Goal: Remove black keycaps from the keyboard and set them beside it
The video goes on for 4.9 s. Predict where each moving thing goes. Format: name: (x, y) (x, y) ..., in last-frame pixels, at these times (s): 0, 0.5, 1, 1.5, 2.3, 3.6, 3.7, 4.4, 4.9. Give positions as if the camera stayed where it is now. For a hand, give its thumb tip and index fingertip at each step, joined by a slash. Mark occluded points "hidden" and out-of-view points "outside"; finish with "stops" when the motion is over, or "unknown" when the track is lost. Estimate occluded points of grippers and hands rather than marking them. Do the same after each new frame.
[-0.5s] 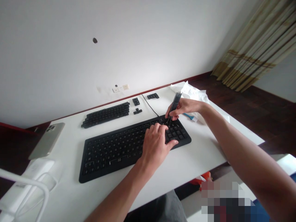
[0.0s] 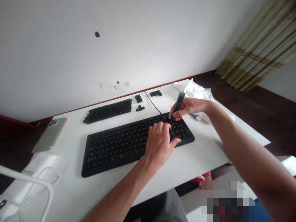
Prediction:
black keycap puller: (179, 103) (179, 105) (178, 107) (181, 109) (185, 96) (191, 84) stops
left hand: (179, 139)/(171, 129) (179, 144)/(173, 128) (175, 146)/(174, 131) (176, 146)/(175, 131) (179, 143)/(174, 127) (156, 103)/(158, 103) (155, 102)/(156, 101) (153, 100)/(151, 98) (153, 99)/(150, 100)
right hand: (173, 118)/(170, 118) (173, 122)/(170, 122) (172, 125)/(170, 126) (176, 126)/(172, 128) (175, 106)/(169, 109) (177, 87)/(175, 91) stops

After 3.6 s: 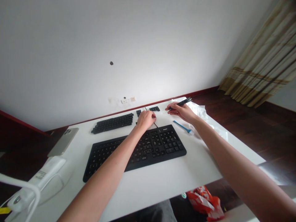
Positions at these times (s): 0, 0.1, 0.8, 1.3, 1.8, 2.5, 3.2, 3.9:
left hand: (154, 118)/(156, 117) (153, 117)/(155, 116) (151, 114)/(150, 113) (152, 114)/(150, 115) (152, 113)/(150, 115) (152, 113)/(152, 112) stops

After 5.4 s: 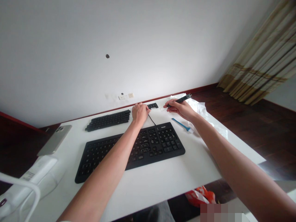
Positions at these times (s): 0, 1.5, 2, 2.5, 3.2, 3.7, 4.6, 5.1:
black keycap puller: (180, 101) (174, 113) (173, 116) (172, 119) (177, 122) (174, 124) (179, 121) (179, 104)
left hand: (150, 110)/(148, 111) (175, 156)/(167, 138) (175, 155)/(167, 139) (175, 157)/(170, 141) (175, 156)/(169, 140) (175, 158)/(169, 140) (174, 158)/(170, 139) (170, 148)/(168, 135)
right hand: (168, 102)/(167, 105) (170, 126)/(166, 127) (168, 130)/(165, 131) (167, 135)/(165, 136) (171, 137)/(167, 138) (168, 139)/(165, 139) (174, 136)/(169, 137) (168, 114)/(165, 114)

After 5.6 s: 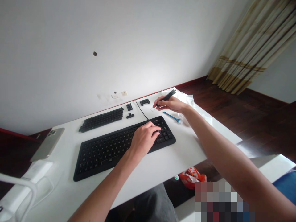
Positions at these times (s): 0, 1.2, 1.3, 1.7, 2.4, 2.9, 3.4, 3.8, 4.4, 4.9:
black keycap puller: (166, 97) (172, 91) stops
black keycap: (159, 131) (146, 107) (146, 107) (145, 104) stops
left hand: (157, 133)/(161, 130) (146, 108)/(147, 108) (146, 107)/(147, 107) (144, 105)/(145, 106) (144, 105)/(145, 105) (145, 105)/(145, 103) outside outside/(218, 209) (207, 215)/(215, 206) outside
right hand: (157, 104)/(155, 104) (160, 93)/(160, 95) (160, 94)/(160, 95) (160, 94)/(160, 96) (160, 93)/(160, 96) (160, 94)/(160, 96) (160, 94)/(162, 95) (160, 94)/(162, 96) (160, 94)/(162, 96) (158, 98)/(160, 99)

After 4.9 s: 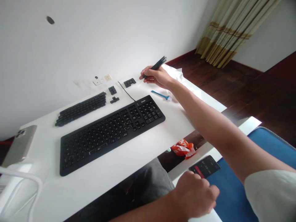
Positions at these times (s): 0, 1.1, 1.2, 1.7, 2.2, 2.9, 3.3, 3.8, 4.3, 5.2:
black keycap puller: (156, 66) (150, 83) (151, 83) (150, 86) (155, 87) (152, 70) (156, 65) (160, 62) stops
black keycap: hidden hidden hidden hidden hidden (148, 110) (149, 110) (132, 91) (132, 88) (132, 84)
left hand: (213, 196)/(208, 194) (160, 121)/(151, 110) (160, 121)/(151, 110) (160, 124)/(154, 110) (159, 124)/(153, 109) (149, 113)/(150, 106) (152, 112)/(154, 109) (133, 94)/(134, 92) (132, 88)/(133, 88) (132, 86)/(132, 84)
right hand: (141, 74)/(144, 75) (148, 99)/(149, 101) (148, 99)/(149, 101) (148, 106)/(149, 107) (152, 103)/(153, 106) (142, 78)/(142, 79) (143, 70)/(144, 73) (146, 66)/(147, 68) stops

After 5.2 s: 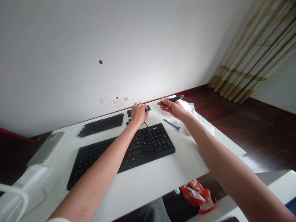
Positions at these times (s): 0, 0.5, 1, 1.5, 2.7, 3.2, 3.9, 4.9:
black keycap puller: (173, 99) (173, 99) (173, 99) (174, 99) (171, 129) (166, 132) (166, 131) (162, 132)
left hand: (148, 112)/(147, 110) (148, 111)/(147, 108) (148, 111)/(147, 107) (159, 149)/(153, 138) (162, 155)/(155, 146) (156, 157)/(157, 158) (157, 158)/(153, 145) (153, 158)/(157, 146)
right hand: (161, 100)/(162, 102) (162, 100)/(162, 102) (162, 100)/(162, 102) (161, 100)/(163, 101) (160, 133)/(162, 132) (156, 138)/(157, 137) (156, 137)/(158, 135) (154, 140)/(154, 143)

